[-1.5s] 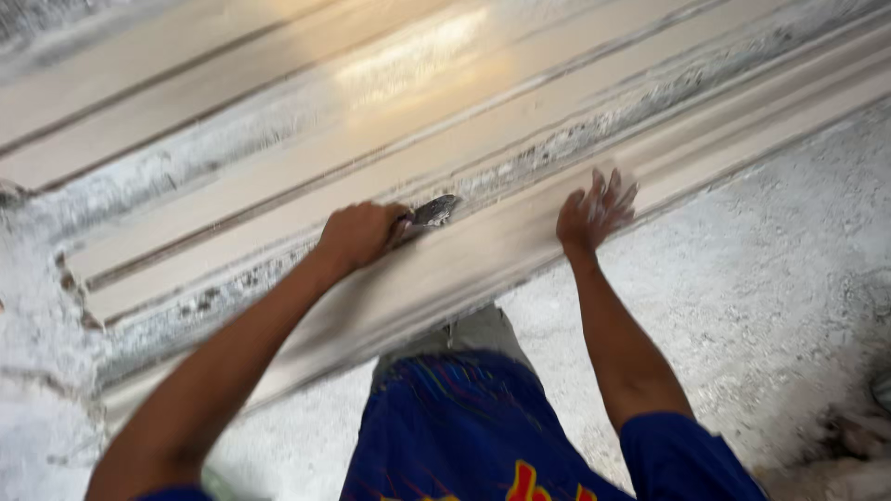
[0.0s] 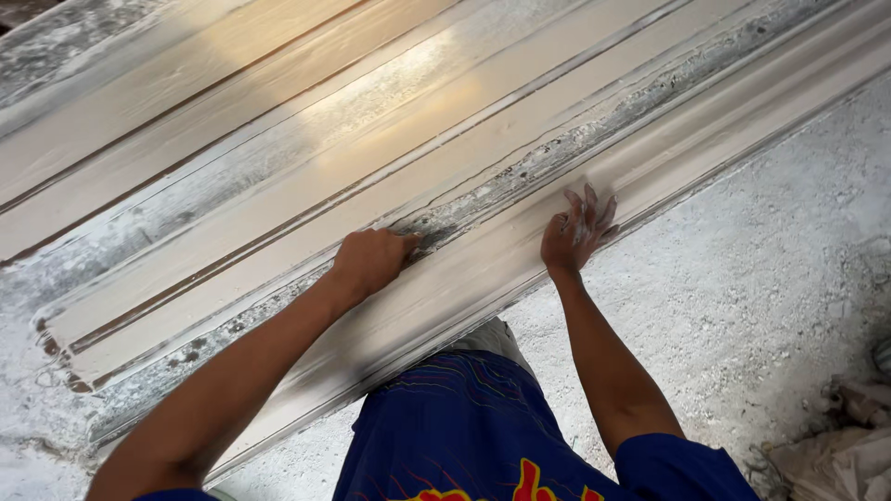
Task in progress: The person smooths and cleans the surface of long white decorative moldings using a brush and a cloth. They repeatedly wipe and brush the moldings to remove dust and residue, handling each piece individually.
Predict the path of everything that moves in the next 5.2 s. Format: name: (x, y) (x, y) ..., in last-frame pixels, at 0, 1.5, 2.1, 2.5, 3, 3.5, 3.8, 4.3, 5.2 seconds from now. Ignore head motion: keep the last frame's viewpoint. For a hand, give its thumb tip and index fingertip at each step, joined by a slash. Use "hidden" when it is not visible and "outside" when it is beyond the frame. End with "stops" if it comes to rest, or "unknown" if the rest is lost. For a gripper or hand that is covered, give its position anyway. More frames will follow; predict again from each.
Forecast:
small metal scraper: (422, 239) (426, 241) (443, 237) (516, 193) (511, 188) (572, 158) (413, 260) (607, 170) (512, 213)
left hand: (412, 257)/(409, 254) (416, 267)/(423, 244) (416, 264)/(417, 249) (496, 213)/(511, 187) (492, 210)/(498, 187) (556, 177)/(552, 164) (406, 282)/(403, 264) (596, 205)/(598, 175) (512, 224)/(501, 204)
right hand: (562, 220)/(563, 197) (557, 217)/(557, 192) (556, 218)/(559, 193) (556, 223)/(557, 199) (556, 221)/(561, 194) (556, 224)/(564, 206) (691, 145)/(700, 129) (692, 150)/(697, 129) (695, 152)/(705, 128)

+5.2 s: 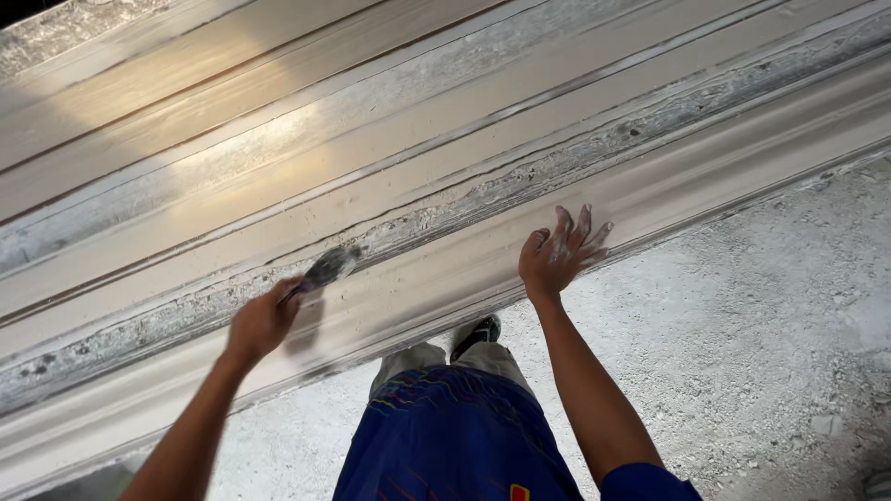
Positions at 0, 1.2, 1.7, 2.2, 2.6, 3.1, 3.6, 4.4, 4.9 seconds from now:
small metal scraper: (323, 270) (587, 166) (538, 208) (393, 254) (693, 153) (655, 164) (632, 200) (665, 154) (611, 196)
left hand: (316, 282)/(315, 260) (558, 193)/(571, 176) (510, 239)/(517, 217) (380, 280)/(373, 258) (670, 175)/(676, 152) (635, 184)/(639, 158) (595, 224)/(633, 194) (661, 170)/(651, 152) (610, 204)/(598, 183)
right hand: (549, 230)/(564, 206) (557, 235)/(605, 201) (589, 240)/(630, 190) (607, 232)/(644, 186) (661, 226)/(673, 188) (746, 182)/(778, 149) (765, 176)/(794, 142) (775, 164)/(794, 135) (838, 147)/(859, 123)

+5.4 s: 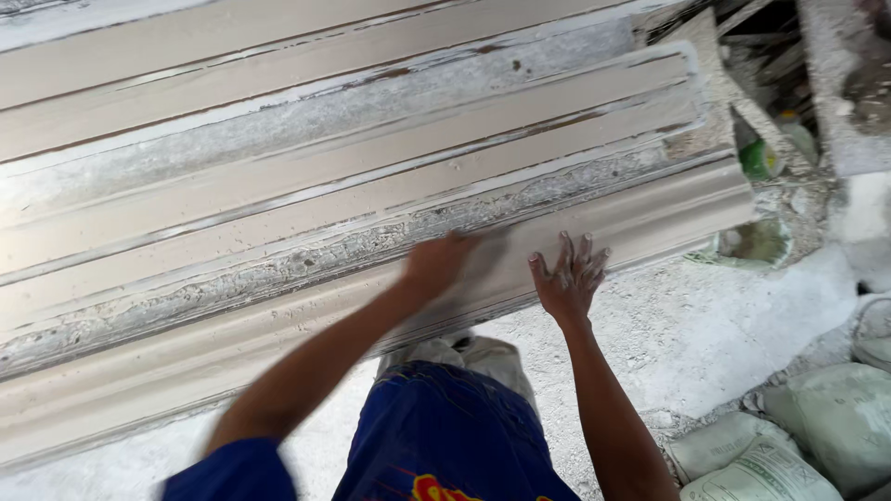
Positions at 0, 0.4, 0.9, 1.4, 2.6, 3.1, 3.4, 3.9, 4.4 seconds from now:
small metal scraper: (484, 235) (479, 237) (321, 298) (445, 268) (493, 241) (587, 221) (585, 228) (630, 227) (646, 237)
left hand: (452, 260)/(473, 241) (449, 269)/(450, 261) (280, 312)/(317, 291) (408, 288)/(432, 271) (462, 261)/(479, 239) (577, 229)/(564, 245) (553, 246)/(576, 230) (610, 240)/(615, 226) (615, 254)/(613, 247)
right hand: (533, 259)/(566, 236) (540, 257)/(570, 231) (591, 249)/(619, 219) (597, 251)/(624, 219) (611, 246)/(631, 219) (740, 257)/(747, 244) (740, 220)/(753, 211) (755, 208)/(749, 210) (742, 225)/(739, 231)

